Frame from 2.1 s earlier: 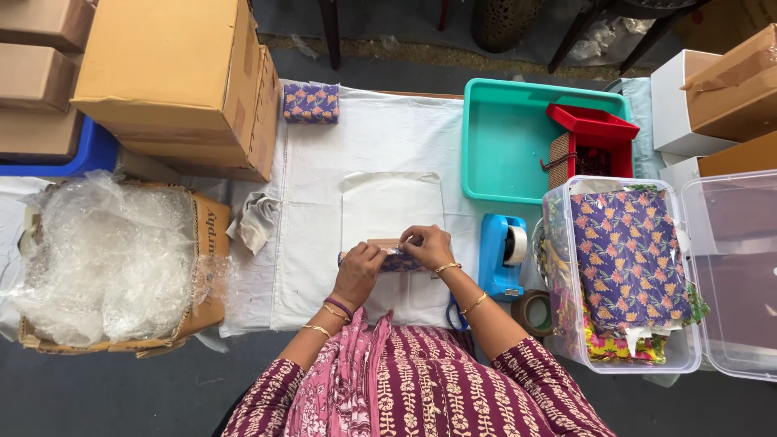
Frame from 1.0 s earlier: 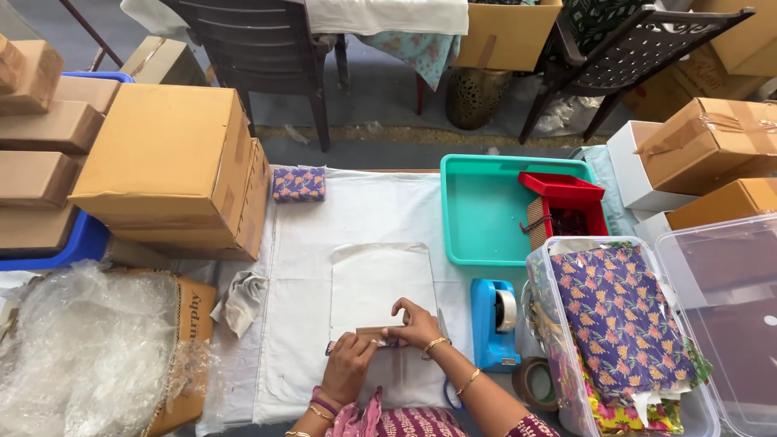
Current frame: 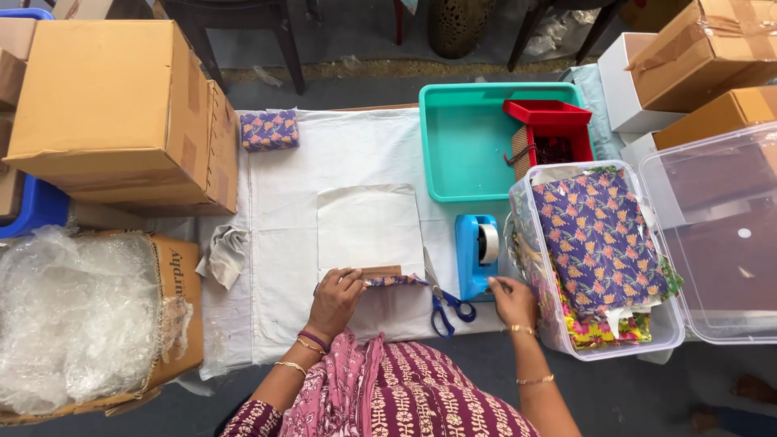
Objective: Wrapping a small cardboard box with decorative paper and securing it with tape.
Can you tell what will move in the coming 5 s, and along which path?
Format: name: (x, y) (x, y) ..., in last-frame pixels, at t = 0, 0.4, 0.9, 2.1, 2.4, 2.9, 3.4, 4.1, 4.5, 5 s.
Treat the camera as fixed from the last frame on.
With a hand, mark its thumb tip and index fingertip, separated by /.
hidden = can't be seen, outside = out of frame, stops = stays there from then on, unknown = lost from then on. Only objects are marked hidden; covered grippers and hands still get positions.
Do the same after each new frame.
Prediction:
small brown cardboard box: (376, 272) (377, 271) (379, 272) (370, 251) (364, 226) (361, 222) (362, 224) (362, 222) (364, 221) (365, 204)
purple floral wrapping paper sheet with white back: (370, 238) (372, 237) (372, 238) (359, 221) (354, 196) (352, 189) (353, 192) (353, 191) (352, 195) (359, 189)
left hand: (365, 288)/(361, 279) (363, 287)/(362, 276) (366, 287)/(362, 276) (357, 268)/(355, 253) (350, 238)/(350, 227) (352, 235)/(349, 223) (350, 236)/(349, 222) (350, 237)/(350, 222) (352, 234)/(349, 221) (353, 217)/(354, 197)
right hand: (496, 277)/(500, 280) (495, 297)/(496, 295) (492, 301)/(496, 300) (355, 172)/(357, 171) (355, 146)/(354, 138) (378, 225)/(377, 225) (374, 229)/(377, 225) (371, 215)/(379, 191) (363, 161)/(356, 119) (363, 145)/(345, 111)

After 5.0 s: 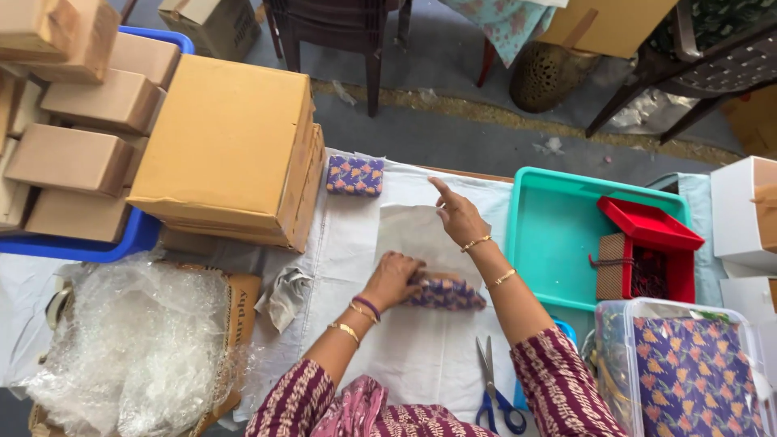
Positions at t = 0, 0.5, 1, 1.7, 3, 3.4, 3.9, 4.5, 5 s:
purple floral wrapping paper sheet with white back: (431, 261) (434, 269) (432, 265) (430, 269) (430, 274) (418, 271) stops
left hand: (419, 289)/(424, 268) (423, 254)/(426, 239) (417, 236)/(418, 242) (414, 235)/(416, 241) (411, 254)/(415, 259) (417, 284)/(416, 283) (407, 287)/(412, 287) (403, 291)/(410, 282) (404, 290)/(413, 278)
right hand: (442, 213)/(434, 177) (439, 232)/(428, 205) (472, 248)/(496, 239) (465, 246)/(476, 248) (474, 255)/(494, 242) (452, 281)/(452, 266) (501, 259)/(494, 238) (480, 262)/(470, 245) (432, 281)/(442, 246)

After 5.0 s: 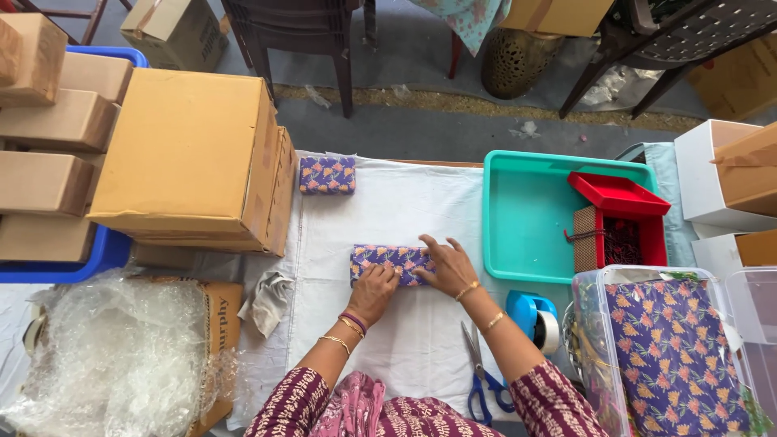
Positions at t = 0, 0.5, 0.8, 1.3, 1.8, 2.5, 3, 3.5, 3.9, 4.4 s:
purple floral wrapping paper sheet with white back: (404, 265) (406, 270) (406, 286) (411, 275) (411, 272) (410, 270) (410, 270) (410, 270) (413, 272) (409, 277)
left hand: (388, 284)/(395, 272) (391, 286)/(396, 284) (399, 297)/(402, 289) (401, 284)/(395, 278) (400, 285)/(403, 262) (400, 286)/(401, 270) (400, 285)/(401, 268) (399, 285)/(401, 269) (398, 287)/(397, 273) (397, 293)/(397, 276)
right hand: (414, 273)/(422, 238) (418, 292)/(405, 250) (419, 313)/(407, 262) (417, 289)/(407, 244) (421, 279)/(414, 255) (412, 263)/(414, 261) (410, 264)/(428, 248) (409, 268)/(409, 261) (405, 295)/(406, 266) (427, 281)/(420, 265)

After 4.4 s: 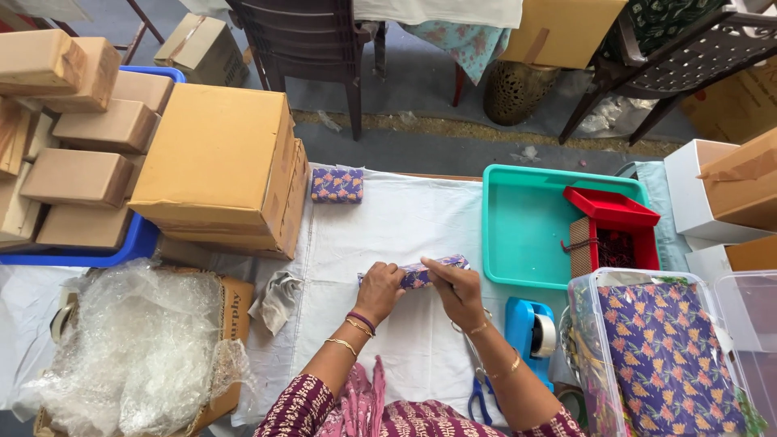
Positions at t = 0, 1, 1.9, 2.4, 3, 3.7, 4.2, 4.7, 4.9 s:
purple floral wrapping paper sheet with white back: (414, 274) (418, 276) (400, 274) (409, 307) (412, 293) (406, 302) (416, 295) (418, 299) (419, 302)
left hand: (402, 293)/(403, 276) (403, 292)/(403, 273) (395, 292)/(410, 282) (387, 311)/(409, 306) (411, 301)/(399, 272) (398, 299)/(395, 281) (399, 284)/(397, 264) (409, 297)/(399, 268) (414, 299)/(400, 273)
right hand: (431, 274)/(424, 258) (481, 423)/(490, 420) (406, 324)/(408, 260) (417, 309)/(417, 288) (407, 308)/(413, 280) (408, 300)/(410, 279) (418, 288)/(420, 278) (423, 280)/(425, 281) (425, 284)/(424, 279)

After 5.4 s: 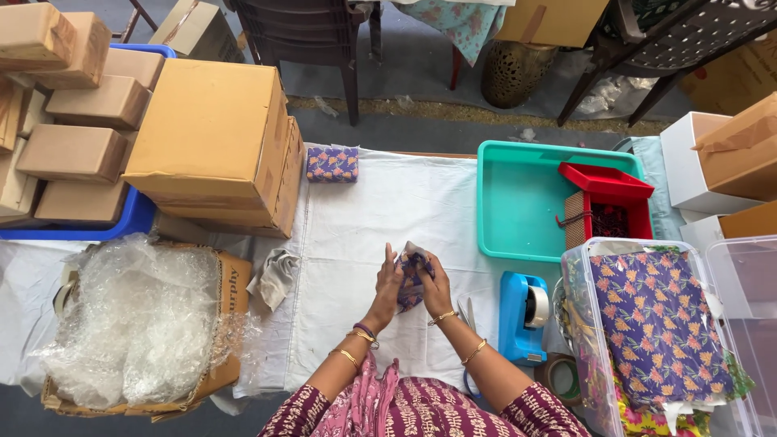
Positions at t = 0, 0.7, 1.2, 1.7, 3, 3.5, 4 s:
left hand: (402, 271)/(383, 244) (401, 270)/(398, 247) (391, 256)/(401, 241) (403, 255)/(406, 253) (403, 280)/(401, 257) (404, 277)/(407, 279) (404, 275)/(409, 267)
right hand: (418, 263)/(415, 251) (418, 267)/(413, 248) (414, 269)/(411, 258) (411, 271)/(409, 258) (406, 268)/(401, 260) (402, 277)/(389, 235) (413, 269)/(412, 265)

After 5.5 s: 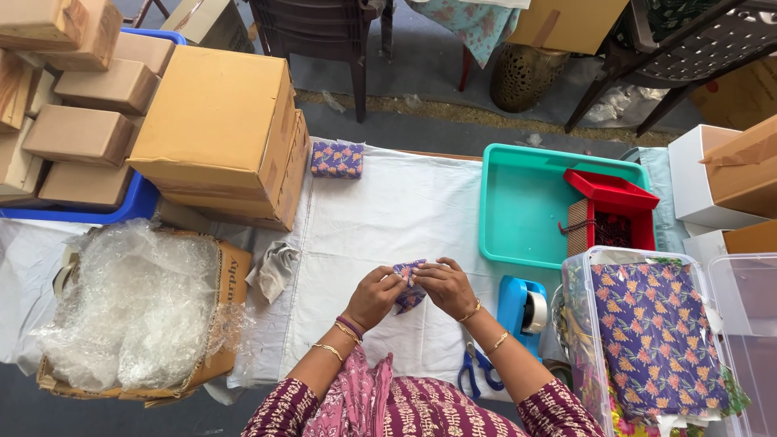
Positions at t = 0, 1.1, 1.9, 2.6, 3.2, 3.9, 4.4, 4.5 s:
piece of clear tape: hidden hidden hidden (528, 358) (528, 383) (416, 288) stops
left hand: (395, 290)/(406, 281) (419, 294)/(412, 271) (414, 291)/(406, 268) stops
right hand: (418, 282)/(414, 280) (480, 297)/(482, 290) (530, 341)/(535, 346) (533, 357)/(542, 357) (524, 378)/(540, 381) (418, 291)/(418, 288) (415, 285)/(419, 282) (416, 284)/(422, 280)

